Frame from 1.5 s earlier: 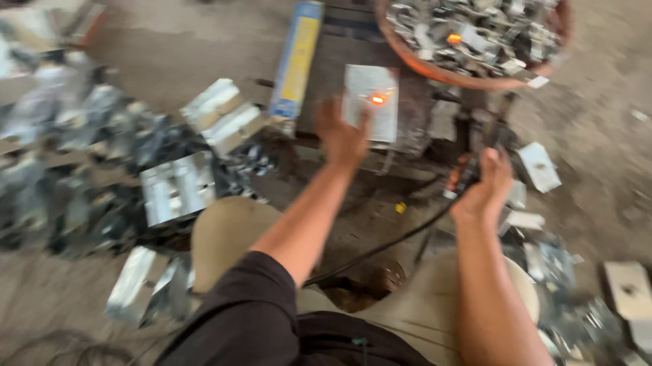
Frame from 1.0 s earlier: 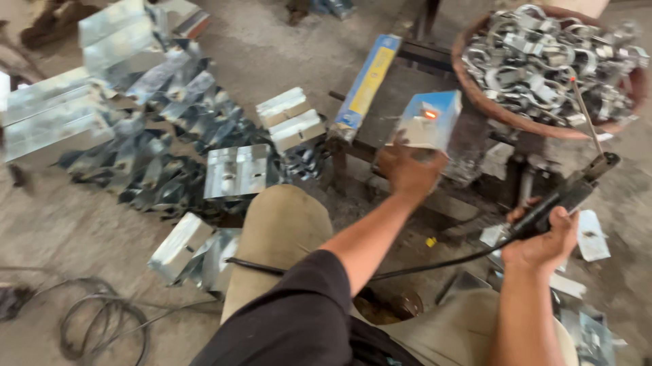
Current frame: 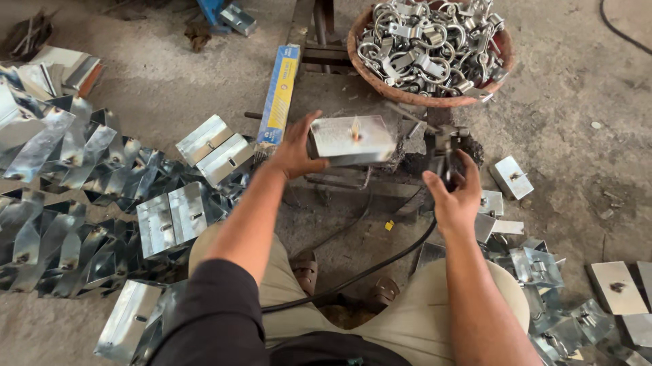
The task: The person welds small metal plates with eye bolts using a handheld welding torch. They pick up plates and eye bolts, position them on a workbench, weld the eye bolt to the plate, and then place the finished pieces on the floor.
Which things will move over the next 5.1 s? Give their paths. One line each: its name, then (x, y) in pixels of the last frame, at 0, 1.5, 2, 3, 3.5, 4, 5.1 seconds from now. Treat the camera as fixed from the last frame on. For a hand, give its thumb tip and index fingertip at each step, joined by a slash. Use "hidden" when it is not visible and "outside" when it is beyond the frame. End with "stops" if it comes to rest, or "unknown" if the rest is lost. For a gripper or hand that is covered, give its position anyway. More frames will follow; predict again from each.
black welding electrode holder: (444, 166) (417, 168) (415, 168) (388, 185) (328, 190) (321, 182) (329, 180)
left hand: (327, 163)/(318, 113) (316, 167)/(319, 112) (315, 167)/(319, 111) (374, 246)/(377, 226) (383, 243)/(391, 227) (388, 240)/(400, 226) (379, 245)/(388, 229)
right hand: (429, 173)/(455, 153) (404, 181)/(421, 160) (404, 180)/(420, 159) (395, 207)/(405, 173) (335, 210)/(337, 182) (331, 204)/(331, 176) (337, 199)/(338, 173)

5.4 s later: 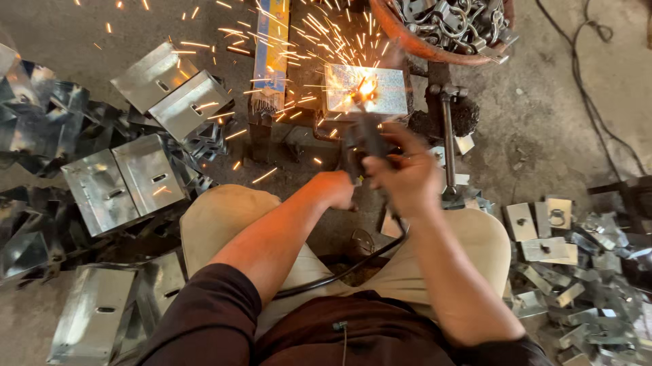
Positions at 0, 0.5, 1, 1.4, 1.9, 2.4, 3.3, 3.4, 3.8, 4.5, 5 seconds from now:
black welding electrode holder: (369, 140) (552, 226) (470, 266) (463, 272) (482, 276) stops
metal plate with eye bolt: (366, 91) (355, 88) (344, 75) (439, 155) (624, 271) (624, 271) hidden hidden hidden hidden hidden
slotted metal plate: (98, 312) (98, 312) hidden hidden hidden hidden (92, 287) (89, 290) (197, 245) (364, 121) (353, 121)
left hand: (359, 204)/(364, 183) (329, 123)/(321, 61) (345, 126)/(361, 74) (445, 183)/(501, 190) (464, 224)/(488, 199) (206, 200)/(192, 181) (133, 274)/(129, 269) (120, 271)/(115, 267) (144, 201)/(168, 201) (376, 98)/(358, 99) (472, 28)/outside
right hand: (373, 167)/(387, 130) (587, 237)/(533, 219) (468, 264)/(453, 266) (464, 274)/(456, 285) (498, 285)/(491, 290) (511, 173)/(501, 180) (467, 132)/(463, 142) (462, 129)/(460, 138) (447, 138)/(445, 144) (387, 152)/(383, 153) (374, 163)/(376, 141)

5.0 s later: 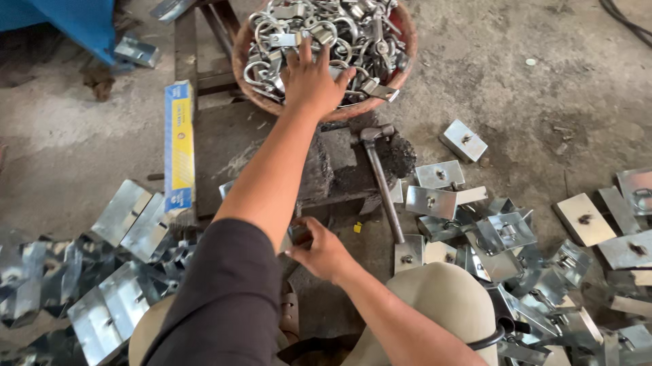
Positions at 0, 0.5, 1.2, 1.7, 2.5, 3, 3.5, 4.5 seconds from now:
black welding electrode holder: (511, 327) (511, 327) hidden hidden hidden hidden hidden (549, 245)
slotted metal plate: (255, 216) (255, 216) (255, 216) (254, 219) (265, 206) (231, 195) (263, 192) (260, 178)
steel eye bolt ring: (334, 73) (333, 76) (245, 202) (252, 198) (262, 196) (239, 195) (263, 183) (258, 167)
metal-handled hammer: (381, 180) (381, 180) (367, 169) (298, 168) (223, 248) (351, 193) (343, 207) (343, 207)
left hand: (347, 71)/(324, 49) (344, 81)/(332, 87) (243, 181)/(235, 178) (246, 178)/(243, 174) (253, 179)/(248, 166) (233, 190)/(220, 195) (262, 191)/(253, 173) (255, 165)/(249, 158)
right hand: (287, 251)/(294, 223) (309, 210)/(326, 181) (374, 198)/(393, 171) (344, 206)/(358, 180) (322, 256)/(330, 227) (403, 211)/(405, 188) (407, 215)/(415, 198) (546, 229)/(551, 217)

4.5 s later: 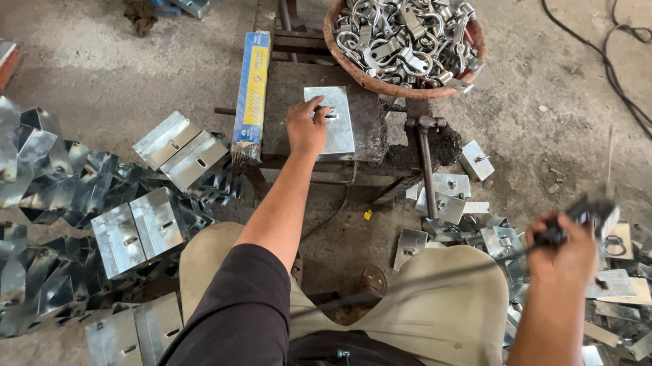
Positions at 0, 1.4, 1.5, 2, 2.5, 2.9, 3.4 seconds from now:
black welding electrode holder: (576, 222) (381, 152) (379, 151) stops
slotted metal plate: (329, 121) (320, 114) stops
left hand: (326, 109)/(322, 100) (314, 104)/(314, 103) stops
right hand: (561, 219)/(565, 212) (360, 176)/(387, 150) (359, 177)/(385, 151) stops

